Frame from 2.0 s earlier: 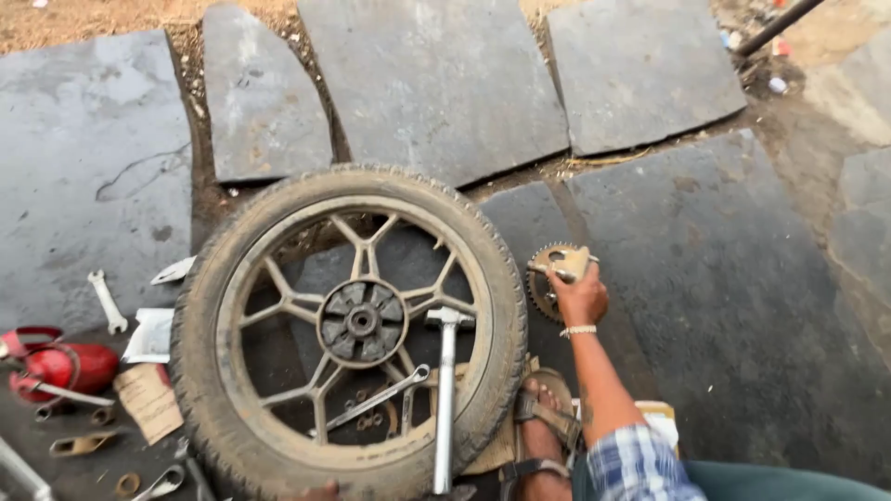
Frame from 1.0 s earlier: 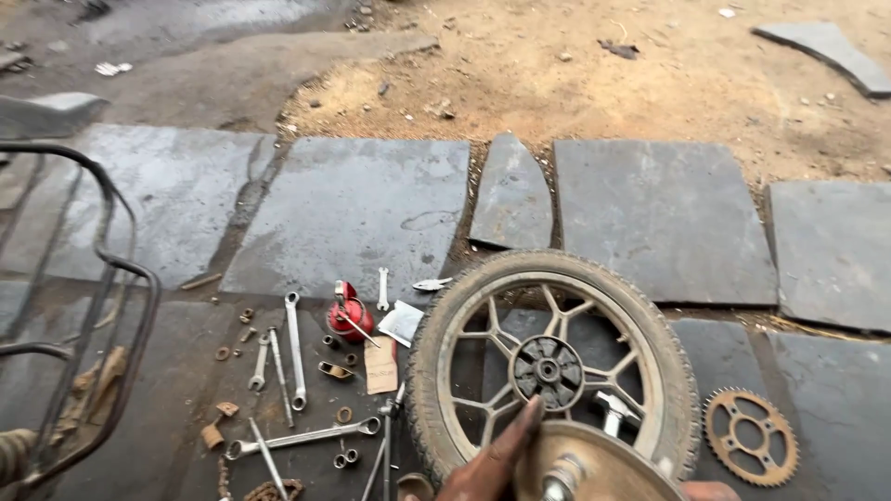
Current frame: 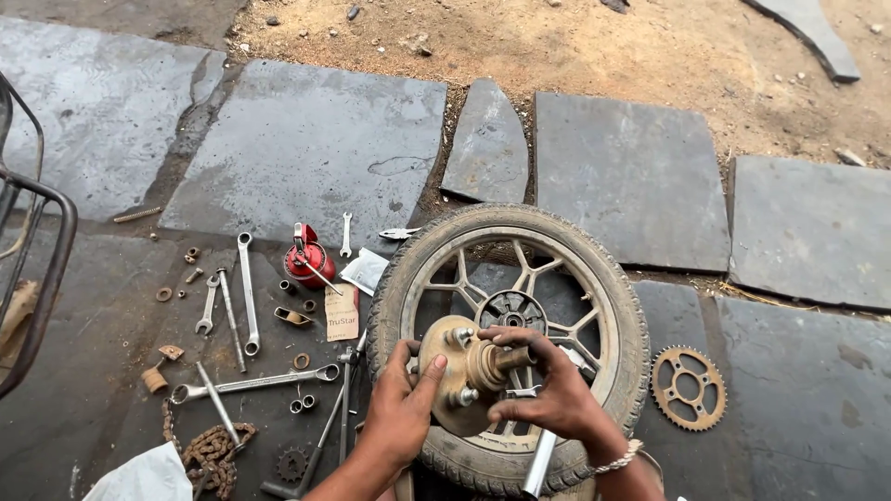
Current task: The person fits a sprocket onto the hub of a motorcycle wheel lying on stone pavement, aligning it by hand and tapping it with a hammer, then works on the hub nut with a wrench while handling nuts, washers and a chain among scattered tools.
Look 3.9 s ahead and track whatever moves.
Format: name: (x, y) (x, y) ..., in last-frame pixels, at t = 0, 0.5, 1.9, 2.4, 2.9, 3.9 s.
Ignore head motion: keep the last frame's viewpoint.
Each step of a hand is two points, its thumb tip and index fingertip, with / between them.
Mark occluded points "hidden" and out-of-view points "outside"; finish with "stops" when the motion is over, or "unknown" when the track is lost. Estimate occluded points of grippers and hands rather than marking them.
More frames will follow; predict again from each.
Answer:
sprocket carrier hub with studs: (471, 373) (511, 328) (509, 305) (511, 304) (521, 294) (510, 304)
left hand: (439, 357)/(432, 352) (475, 374)/(438, 312) (477, 403)/(441, 307) (476, 406)/(450, 300) (475, 394)/(443, 297) (417, 323)/(374, 250)
right hand: (491, 417)/(492, 341) (520, 340)/(534, 316) (528, 329)/(519, 281) (519, 323)/(522, 282) (518, 306)/(543, 283) (507, 318)/(531, 293)

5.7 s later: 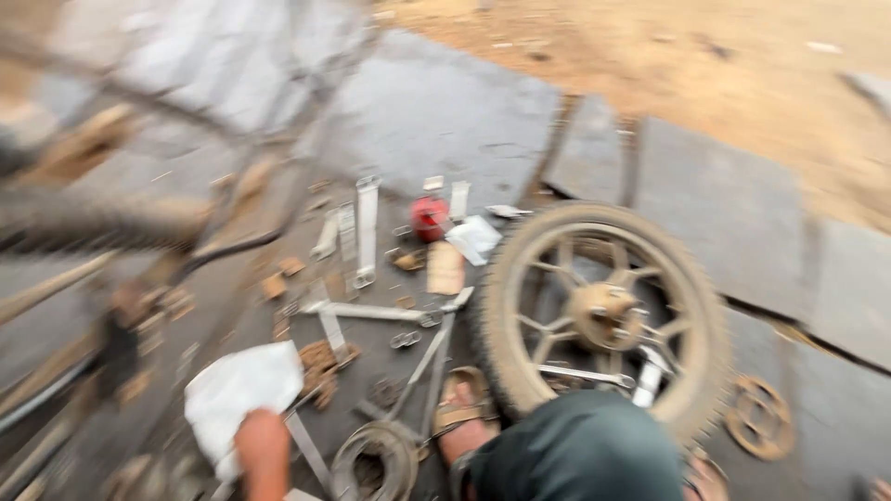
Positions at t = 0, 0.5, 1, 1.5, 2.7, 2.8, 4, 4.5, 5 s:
white plastic bag: (239, 394) (347, 337) (695, 385) (747, 372) (645, 348) (643, 341) (720, 437) outside outside
gray steel sprocket: hidden hidden hidden hidden hidden hidden (752, 361) (687, 377) (586, 329)
left hand: (278, 413)/(264, 423) (334, 344)/(324, 322) (688, 324)/(687, 328) (710, 348)/(666, 292) (583, 325)/(586, 306) (566, 332)/(568, 315) (702, 300)/(703, 325) (697, 317)/(690, 343) (557, 299)/(546, 300)

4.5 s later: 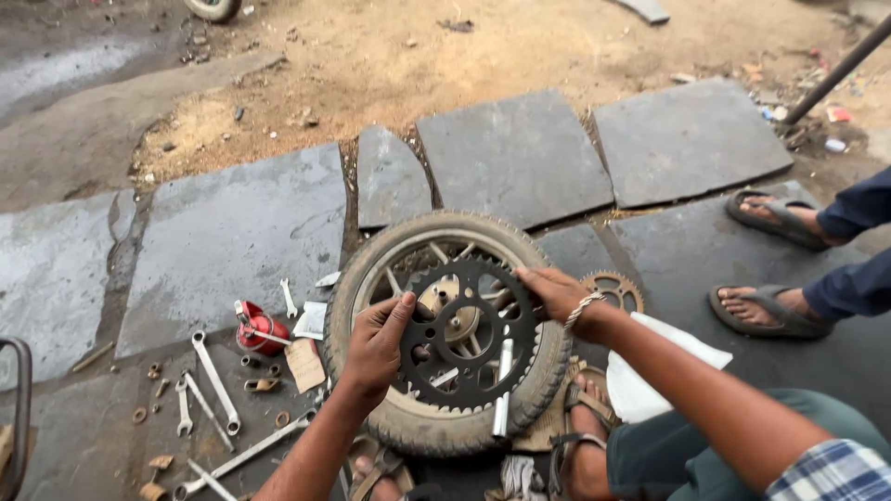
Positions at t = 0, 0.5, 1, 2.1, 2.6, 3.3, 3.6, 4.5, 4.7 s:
gray steel sprocket: (464, 330) (446, 312) (449, 318) (447, 316) (445, 316) (444, 315) (446, 315) (436, 315) (438, 315)
left hand: (405, 294)/(425, 312) (408, 303)/(406, 307) (416, 335)/(419, 340) (416, 320)/(415, 340) (413, 321)/(423, 349) (404, 312)/(408, 327) (403, 313)/(415, 328) (459, 339)/(394, 311) (466, 345)/(402, 310)
right hand: (522, 266)/(506, 283) (480, 281)/(476, 293) (454, 280)/(460, 279) (456, 276)/(458, 276) (446, 278)/(456, 280) (448, 278)/(460, 281) (450, 272)/(463, 278) (451, 238)/(451, 260) (438, 257)/(446, 277)

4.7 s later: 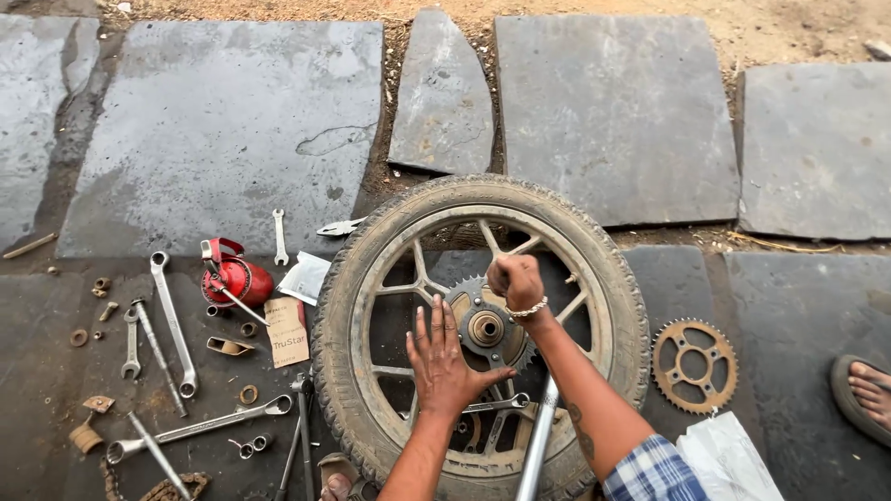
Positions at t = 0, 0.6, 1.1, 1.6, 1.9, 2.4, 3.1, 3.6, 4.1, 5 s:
short ring spanner: (487, 406) (487, 406) (487, 406) (471, 408) (515, 454) outside outside outside outside outside
left hand: (513, 376)/(440, 305) (512, 370)/(437, 299) (463, 387)/(434, 355) (433, 399)/(428, 391) (468, 395)/(456, 384) (467, 386)/(467, 381) (464, 386)/(466, 386) (466, 384)/(472, 383) (461, 383)/(469, 376) (496, 410)/(477, 367)
right hand: (508, 253)/(510, 284) (512, 266)/(513, 295) (556, 323)/(552, 343) (486, 396)/(490, 394) (541, 471)/(546, 451) outside outside outside outside (519, 377)/(515, 363)

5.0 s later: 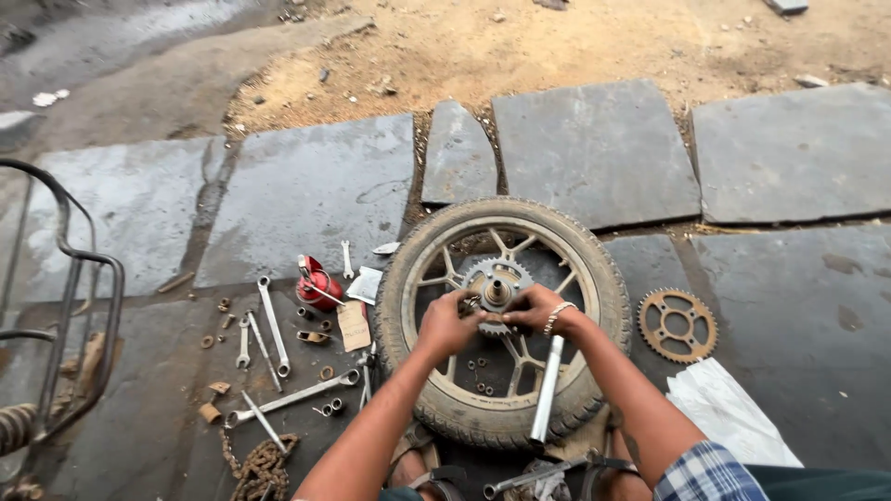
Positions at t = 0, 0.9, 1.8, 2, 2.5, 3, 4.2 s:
dirty gray rag: (540, 486) (540, 486) (540, 486) (540, 486) (533, 496) (476, 299) (474, 321)
curved metal lock plate: hidden hidden (467, 356) (470, 319) (462, 293) hidden (500, 281)
curved metal lock plate: (471, 305) (416, 306) (433, 303) hidden hidden hidden hidden
left hand: (483, 318)/(469, 295) (430, 311)/(423, 300) (455, 315)/(431, 315) (456, 325)/(440, 327) (454, 303)/(441, 298) (475, 317)/(471, 319) (473, 295)/(462, 286)
right hand: (507, 319)/(505, 315) (469, 386)/(476, 378) (485, 349)/(484, 344) (488, 318)/(487, 318) outside/(535, 499) (488, 319)/(482, 297) (513, 298)/(506, 302)

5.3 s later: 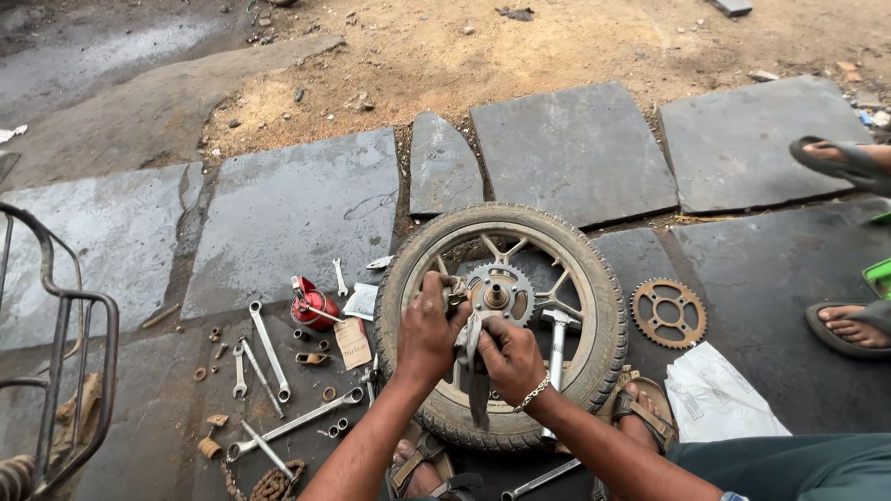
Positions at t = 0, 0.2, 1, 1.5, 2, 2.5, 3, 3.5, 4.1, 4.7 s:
dirty gray rag: (476, 355) (453, 334) (422, 312) (477, 329) (458, 338) (454, 369) (448, 369) (455, 370) (459, 352) (451, 256)
curved metal lock plate: (476, 331) (472, 340) (469, 334) (489, 305) (533, 291) (500, 281) (497, 280) (502, 281) (504, 277) hidden
left hand: (469, 301)/(448, 285) (437, 280)/(424, 281) (422, 288)/(413, 273) (475, 313)/(468, 310) (436, 358)/(433, 355) (437, 394)/(441, 370) (440, 403)/(445, 382) (448, 405)/(450, 385) (459, 381)/(455, 366) (431, 263)/(468, 264)
right hand: (476, 334)/(470, 339) (473, 340)/(467, 348) (488, 340)/(489, 350) (503, 302)/(497, 300) (535, 290)/(529, 291) (505, 282)/(501, 278) (506, 284)/(503, 277) (517, 301)/(513, 282) (520, 297)/(511, 276) (462, 308)/(464, 300)

